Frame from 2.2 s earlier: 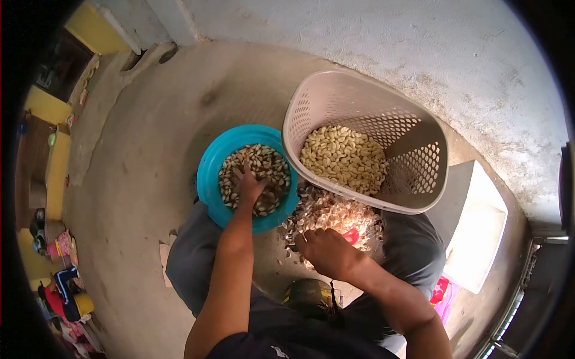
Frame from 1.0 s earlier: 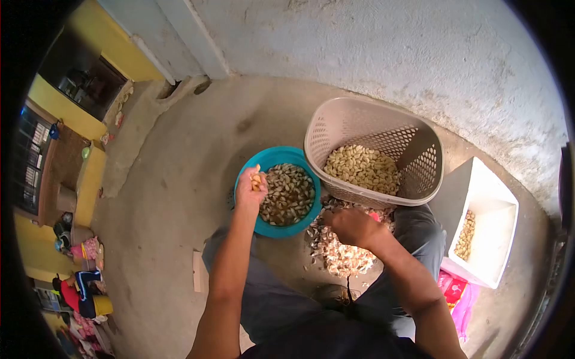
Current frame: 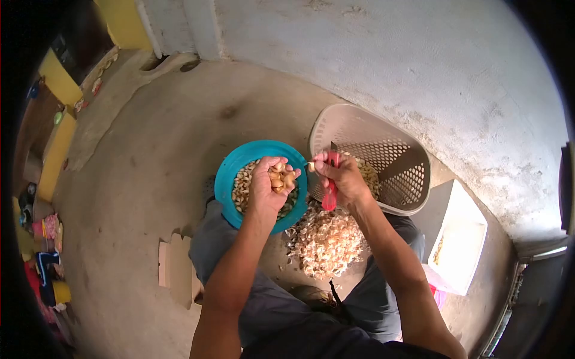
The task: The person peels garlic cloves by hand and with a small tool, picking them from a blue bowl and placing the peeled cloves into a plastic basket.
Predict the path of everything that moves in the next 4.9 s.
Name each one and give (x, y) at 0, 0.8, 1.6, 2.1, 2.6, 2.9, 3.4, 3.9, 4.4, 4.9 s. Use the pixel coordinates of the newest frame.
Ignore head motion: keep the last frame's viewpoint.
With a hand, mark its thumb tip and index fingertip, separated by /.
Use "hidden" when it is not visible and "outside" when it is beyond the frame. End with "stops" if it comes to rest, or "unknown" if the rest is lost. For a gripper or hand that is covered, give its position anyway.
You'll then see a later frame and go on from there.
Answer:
red utility knife: (332, 178) (346, 181) (359, 180) (360, 190) (345, 185) (346, 185) hidden hidden hidden (355, 185)
handful of unpeeled garlic cloves: (282, 179) (301, 187) (323, 204) (315, 197) (318, 205) (319, 205) (318, 208) (316, 205) (318, 205) (325, 210)
small pale garlic clove: (311, 167) (325, 186) hidden hidden hidden hidden hidden hidden hidden hidden
single garlic clove: hidden hidden hidden (328, 178) (336, 184) (337, 186) (339, 188) (334, 188) (333, 186) (341, 192)
left hand: (276, 157)/(280, 161) (305, 163)/(308, 168) (331, 185)/(339, 188) (320, 175)/(328, 177) (328, 183)/(334, 183) (330, 186)/(336, 185) (328, 190)/(336, 189) (322, 182)/(330, 184) (324, 182)/(332, 187) (335, 188)/(339, 193)
right hand: (317, 161)/(316, 161) (330, 187)/(331, 183) (342, 189)/(343, 185) (349, 185)/(348, 178) (335, 192)/(344, 186) (336, 195)/(346, 190) (334, 199)/(342, 194) (334, 199)/(343, 190) (341, 216)/(345, 205) (343, 193)/(344, 187)

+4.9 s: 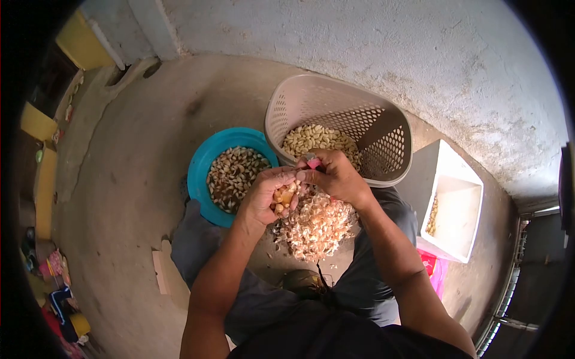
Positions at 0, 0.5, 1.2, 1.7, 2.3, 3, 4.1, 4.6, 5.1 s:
red utility knife: (314, 163) (315, 162) (310, 165) (325, 178) (312, 168) (319, 171) (323, 173) (333, 169) (308, 179)
handful of unpeeled garlic cloves: (284, 197) (288, 202) (287, 197) (288, 199) (283, 199) (285, 198) (285, 206) (292, 207) (284, 196)
single garlic clove: (299, 174) (300, 175) (297, 170) (300, 171) (295, 167) (299, 166) (307, 150) (313, 157) hidden
left hand: (290, 171)/(297, 176) (298, 177)/(302, 180) (291, 167)/(296, 174) (292, 169)/(299, 173) (289, 170)/(292, 172) (291, 169)/(293, 173) (301, 180)/(298, 182) (307, 183)/(308, 182) (282, 159)/(290, 173)
right hand: (299, 175)/(301, 168) (301, 174)/(303, 168) (302, 175)/(304, 168) (304, 171)/(301, 170) (295, 173)/(294, 170) (298, 165)/(298, 162) (315, 139)/(308, 153) (316, 148)/(317, 157) (297, 185)/(293, 173)

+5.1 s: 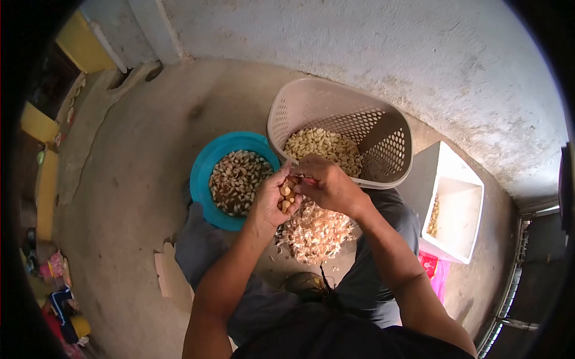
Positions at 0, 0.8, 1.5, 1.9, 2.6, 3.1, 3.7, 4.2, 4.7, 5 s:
red utility knife: (310, 180) (326, 174) (337, 205) hidden hidden hidden hidden (329, 181) (313, 169) (310, 168)
left hand: (284, 161)/(293, 175) (289, 167)/(297, 172) (288, 164)/(291, 174) (283, 166)/(287, 176) (283, 169)/(288, 173) (283, 169)/(292, 172) (290, 170)/(299, 174) (288, 168)/(295, 175) (295, 170)/(299, 179) (294, 168)/(298, 178)
right hand: (299, 186)/(296, 174) (307, 163)/(312, 156) (293, 181)/(297, 181) (289, 184)/(298, 178) (293, 184)/(302, 172) (296, 179)/(303, 174) (303, 175)/(314, 173) (318, 200)/(316, 190) (309, 181)/(311, 170) (304, 179)/(304, 165)

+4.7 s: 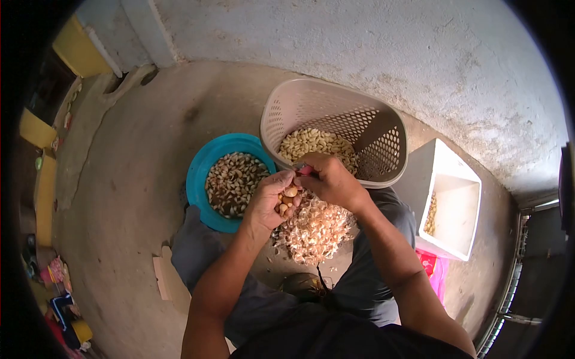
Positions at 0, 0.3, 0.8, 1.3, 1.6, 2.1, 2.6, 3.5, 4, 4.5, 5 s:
red utility knife: (305, 170) (302, 169) (300, 170) (298, 172) (304, 171) (304, 170) (314, 184) (311, 187) (311, 183) (315, 181) (319, 181)
handful of unpeeled garlic cloves: (287, 199) (287, 199) (283, 201) (281, 205) (284, 200) (283, 200) (281, 200) (279, 202) (275, 202) (280, 203) hidden
left hand: (288, 171)/(292, 180) (286, 170)/(291, 179) (288, 170)/(290, 175) (283, 173)/(290, 175) (290, 174)/(294, 178) (290, 175)/(295, 178) (284, 174)/(288, 175) (286, 173)/(287, 175) (282, 170)/(284, 175) (293, 179)/(290, 181) (301, 193)/(296, 186)
right hand: (301, 182)/(303, 170) (296, 180)/(296, 166) (294, 180)/(294, 170) (295, 182)/(301, 176) (302, 180)/(305, 176) (299, 180)/(295, 175) (296, 172)/(289, 168) (290, 171)/(287, 170) (295, 163)/(293, 161) (297, 164)/(296, 160) (302, 164)/(299, 157)

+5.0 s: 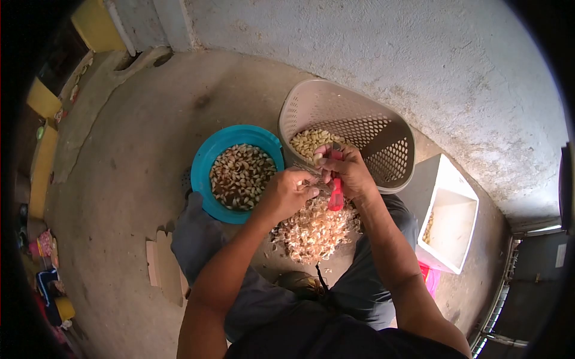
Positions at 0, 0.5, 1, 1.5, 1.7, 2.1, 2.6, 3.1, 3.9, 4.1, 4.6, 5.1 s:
red utility knife: (336, 179) (336, 180) (332, 183) (329, 184) (328, 182) (344, 182) (370, 167) (347, 196) (326, 221) (322, 225) (346, 208) (346, 198)
handful of unpeeled garlic cloves: hidden hidden hidden hidden hidden hidden hidden hidden (267, 185) (268, 185) (297, 204) (308, 201)
single garlic clove: (318, 159) (315, 168) (313, 170) (309, 168) (306, 169) (320, 172) (354, 149) hidden hidden hidden (326, 192) hidden
left hand: (317, 189)/(312, 182) (312, 175)/(308, 169) (308, 175)/(306, 172) (305, 171)/(303, 171) (304, 170)/(305, 174) (301, 169)/(301, 174) (322, 190)/(323, 184) (313, 180)/(312, 175) (277, 154)/(281, 156) (279, 153)/(282, 155) (315, 175)/(314, 179) (319, 174)/(323, 177)
right hand: (321, 160)/(319, 154) (318, 166)/(317, 162) (315, 165)/(317, 166) (312, 164)/(310, 162) (309, 171)/(306, 163) (324, 176)/(321, 167) (354, 150)/(353, 140) (317, 220)/(318, 218) (299, 209)/(298, 201) (304, 203)/(305, 204) (327, 187)/(327, 187) (328, 181)/(329, 177)

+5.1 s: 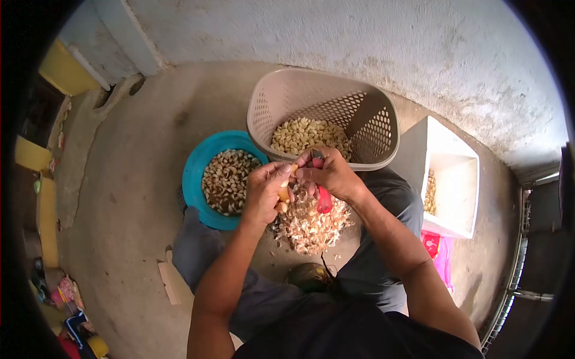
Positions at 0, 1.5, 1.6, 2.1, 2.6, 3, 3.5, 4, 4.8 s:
red utility knife: (322, 185) hidden (319, 159) (311, 167) (308, 165) (306, 168) (318, 173) (332, 179) (331, 179)
single garlic clove: (294, 168) (293, 167) (294, 169) (301, 171) (298, 168) (296, 170) (299, 172) (303, 175) (306, 175)
left hand: (288, 166)/(295, 168) (283, 166)/(296, 168) (285, 166)/(298, 167) (294, 169)/(303, 173) (290, 165)/(297, 169) (286, 166)/(293, 174) (282, 169)/(288, 172) (294, 168)/(302, 175) (303, 179)/(304, 182)
right hand: (299, 172)/(300, 167) (309, 173)/(305, 156) (312, 168)/(309, 151) (302, 181)/(313, 168) (298, 177)/(311, 167) (294, 179)/(308, 174) (290, 183)/(301, 176) (309, 173)/(309, 169) (309, 173)/(309, 170)

